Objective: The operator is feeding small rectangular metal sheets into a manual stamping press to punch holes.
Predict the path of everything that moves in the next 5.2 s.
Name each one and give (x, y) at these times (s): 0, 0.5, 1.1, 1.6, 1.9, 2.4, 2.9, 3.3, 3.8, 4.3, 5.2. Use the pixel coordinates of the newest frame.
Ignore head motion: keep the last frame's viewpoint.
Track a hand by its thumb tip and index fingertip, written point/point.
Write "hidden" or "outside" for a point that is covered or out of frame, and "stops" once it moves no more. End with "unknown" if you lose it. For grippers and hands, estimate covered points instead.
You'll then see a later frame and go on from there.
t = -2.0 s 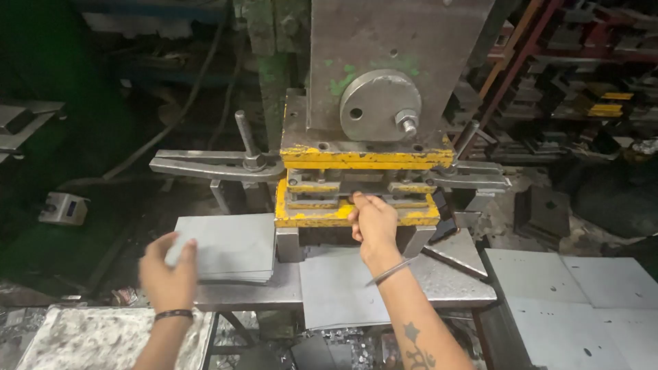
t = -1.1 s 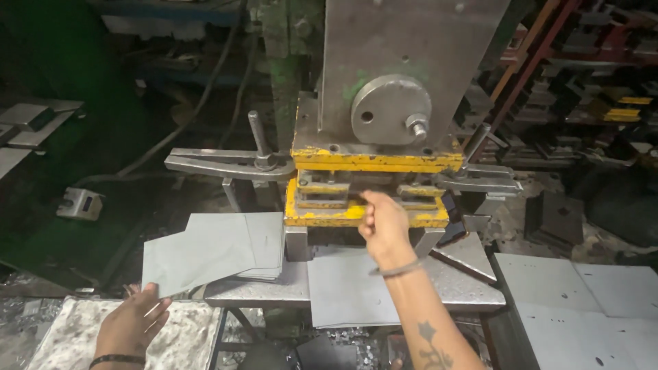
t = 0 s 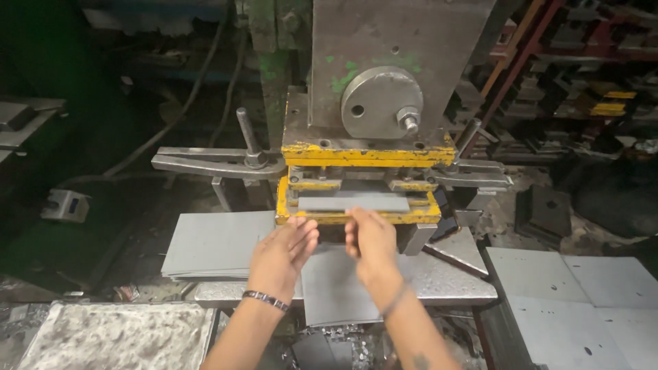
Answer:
grey rectangular metal sheet: (354, 202) (352, 196) (347, 207) (332, 241) (349, 285) stops
grey rectangular metal sheet: (218, 243) (218, 243) (217, 247) (213, 246) (214, 244) (206, 239) (250, 209) (334, 246) (357, 205) (354, 196) (357, 213)
left hand: (292, 221)/(304, 222) (236, 237)/(241, 231) (166, 262)/(161, 272) (158, 261)/(158, 279) (156, 260)/(152, 273) (140, 251)/(140, 256) (202, 263)/(211, 261) (270, 282)/(278, 275) (289, 225)/(299, 222) (244, 230)/(250, 228) (167, 274)/(144, 284)
right hand: (357, 210)/(349, 214) (359, 191)/(353, 198) (360, 195)/(357, 198) (376, 290)/(374, 311) (371, 326)/(362, 345) (359, 339)/(353, 351) (334, 327)/(326, 317) (337, 324)/(334, 300) (356, 213)/(354, 215) (362, 193)/(357, 202) (370, 230)/(366, 239)

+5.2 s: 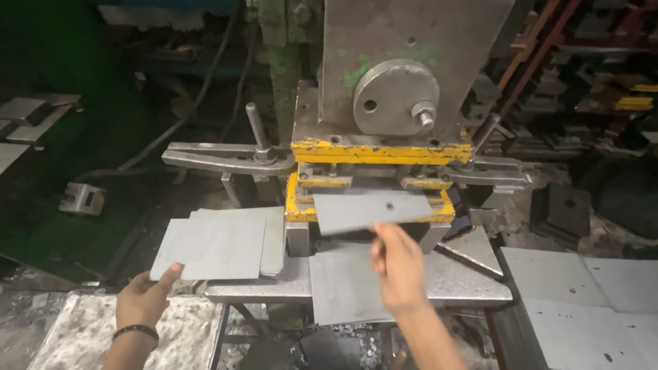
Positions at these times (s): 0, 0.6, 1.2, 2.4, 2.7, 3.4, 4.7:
grey rectangular metal sheet: (371, 211) (363, 291) (363, 291) (363, 291) (363, 291) (363, 291) hidden
grey rectangular metal sheet: (210, 249) (299, 232) (368, 200) (367, 195) (367, 194) (377, 249) (354, 287)
grey rectangular metal sheet: hidden (223, 242) (223, 242) (232, 237) (218, 240) (170, 263) (364, 194)
left hand: (178, 266)/(157, 276) (226, 276)/(240, 273) (317, 223)/(327, 220) (187, 258)/(175, 257) (174, 252)/(177, 261) (90, 289)/(102, 291) (214, 245)/(221, 240)
right hand: (380, 227)/(376, 236) (359, 323)/(349, 332) (372, 202)/(363, 209) (372, 186)/(365, 197) (372, 191)/(370, 193) (385, 289)/(379, 302) (369, 190)/(368, 196)

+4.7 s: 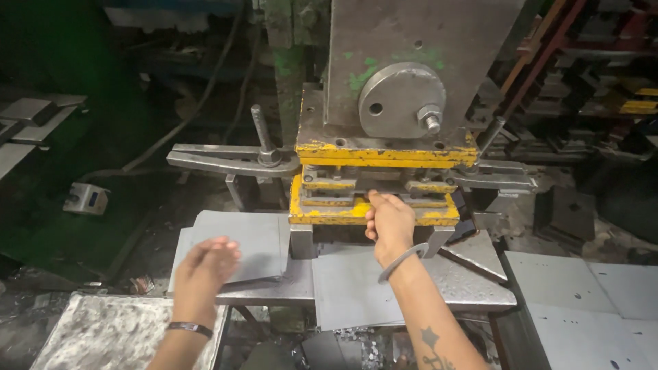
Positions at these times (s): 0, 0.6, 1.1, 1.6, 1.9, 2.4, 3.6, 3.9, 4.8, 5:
grey rectangular metal sheet: (367, 196) (369, 195) (371, 194) (356, 289) (356, 289) (356, 289) (356, 289) (356, 289) hidden hidden
grey rectangular metal sheet: (224, 254) (227, 254) (219, 256) (335, 256) (374, 216) (368, 194) (373, 199) (373, 196) (363, 293) (363, 293)
grey rectangular metal sheet: hidden hidden hidden (230, 241) (230, 241) (230, 241) (204, 253) (203, 250) (369, 205) (372, 193)
left hand: (218, 246)/(224, 241) (167, 282)/(174, 280) (157, 290)/(163, 286) (254, 271)/(268, 271) (317, 235)/(327, 237) (275, 241)/(283, 239) (155, 276)/(156, 280) (146, 282)/(151, 281) (303, 227)/(318, 228) (281, 236)/(293, 234)
right hand: (372, 192)/(371, 199) (375, 195)/(369, 195) (376, 195)/(376, 203) (375, 315)/(369, 325) (378, 241)/(367, 242) (369, 190)/(366, 195) (377, 182)/(378, 190) (377, 195)/(376, 202) (366, 216)/(362, 221) (363, 192)/(363, 193)

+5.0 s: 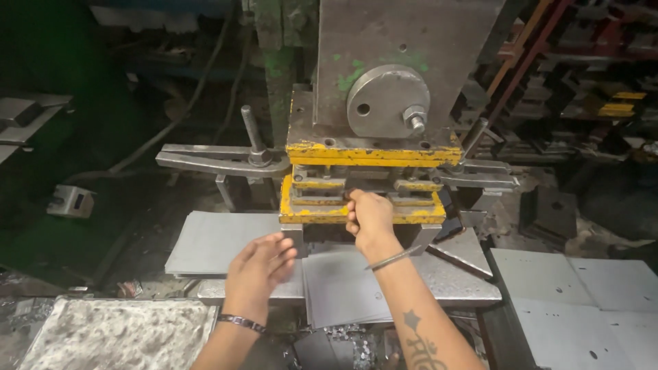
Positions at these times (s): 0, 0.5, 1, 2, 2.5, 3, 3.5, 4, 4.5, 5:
grey rectangular metal sheet: (359, 195) (359, 196) (361, 221) (365, 270) (344, 290) (344, 290) (344, 290) (344, 290) (344, 290) hidden
grey rectangular metal sheet: (221, 243) (230, 244) (206, 252) (189, 254) (366, 229) (357, 198) (360, 196) (359, 195) (357, 194) (347, 290)
grey rectangular metal sheet: hidden hidden hidden hidden (214, 247) (214, 247) (220, 250) (198, 259) (197, 262) (321, 259)
left hand: (269, 239)/(281, 237) (200, 243)/(186, 237) (164, 270)/(155, 278) (121, 286)/(133, 289) (304, 249)/(314, 251) (263, 241)/(270, 239) (190, 262)/(151, 268) (159, 276)/(144, 284) (135, 285)/(139, 288) (242, 272)/(256, 275)
right hand: (350, 194)/(350, 195) (360, 192)/(361, 200) (362, 193)/(361, 202) (374, 305)/(372, 319) (364, 269)/(354, 273) (355, 195)/(353, 200) (361, 193)/(356, 201) (362, 196)/(356, 199) (365, 196)/(363, 200) (367, 319)/(359, 327)

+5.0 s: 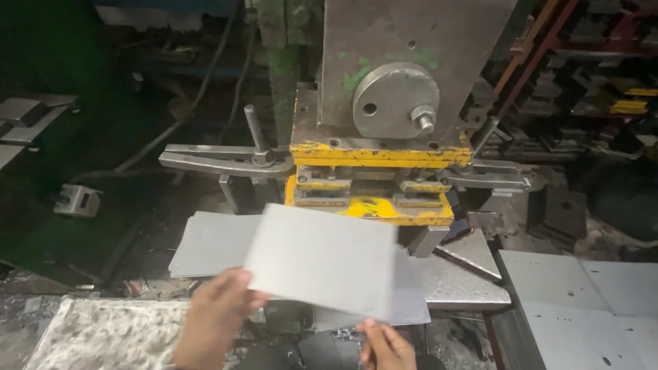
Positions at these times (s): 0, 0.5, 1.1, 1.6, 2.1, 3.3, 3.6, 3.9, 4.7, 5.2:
grey rectangular metal sheet: (322, 260) (359, 196) (361, 196) (358, 196) (355, 196) (348, 289) stops
grey rectangular metal sheet: (214, 245) (214, 245) (229, 245) (213, 252) (206, 261) (360, 198) (358, 196) (359, 196) stops
grey rectangular metal sheet: hidden hidden hidden hidden hidden (211, 262) (211, 262) (211, 262) (200, 265) (194, 270)
left hand: (242, 273)/(256, 276) (285, 241)/(295, 238) (221, 255)/(174, 244) (166, 275)/(158, 285) (153, 288)/(158, 291) (295, 235)/(307, 233) (230, 258)/(236, 254) (165, 276)/(147, 273) (144, 301)/(155, 309) (137, 312)/(144, 317)
right hand: (369, 320)/(360, 328) (352, 194)/(351, 201) (360, 193)/(359, 201) (361, 194)/(355, 201) (360, 182)/(363, 184) (360, 202)/(356, 207) (363, 192)/(361, 198) (364, 191)/(361, 197) (365, 195)/(359, 197) (368, 204)/(367, 209)

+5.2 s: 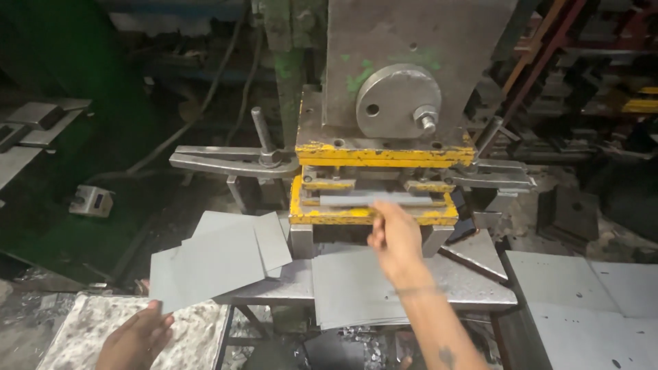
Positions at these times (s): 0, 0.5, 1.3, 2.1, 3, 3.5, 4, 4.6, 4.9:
grey rectangular metal sheet: (374, 199) (375, 290) (375, 290) (375, 290) (375, 290) hidden hidden hidden hidden
grey rectangular metal sheet: (207, 267) (302, 257) (369, 197) hidden (383, 229) (357, 292) stops
grey rectangular metal sheet: (272, 241) (272, 241) (272, 241) (236, 253) (224, 259) (374, 237) (372, 194) (371, 195) hidden
grey rectangular metal sheet: hidden hidden hidden hidden hidden (235, 242) (235, 242) (226, 249) (210, 261)
left hand: (152, 306)/(159, 312) (225, 282)/(238, 280) (242, 246)/(254, 243) (199, 280)/(194, 286) (173, 289)/(183, 292) (309, 250)/(321, 250) (280, 237)/(287, 236) (193, 259)/(170, 263) (166, 280)/(162, 288)
right hand: (379, 204)/(378, 210) (372, 328)/(368, 337) (372, 192)/(370, 198) (375, 193)/(368, 198) (393, 258)/(390, 270) (376, 289)/(366, 288) (366, 194)/(367, 198) (373, 192)/(372, 201) (372, 192)/(371, 201)

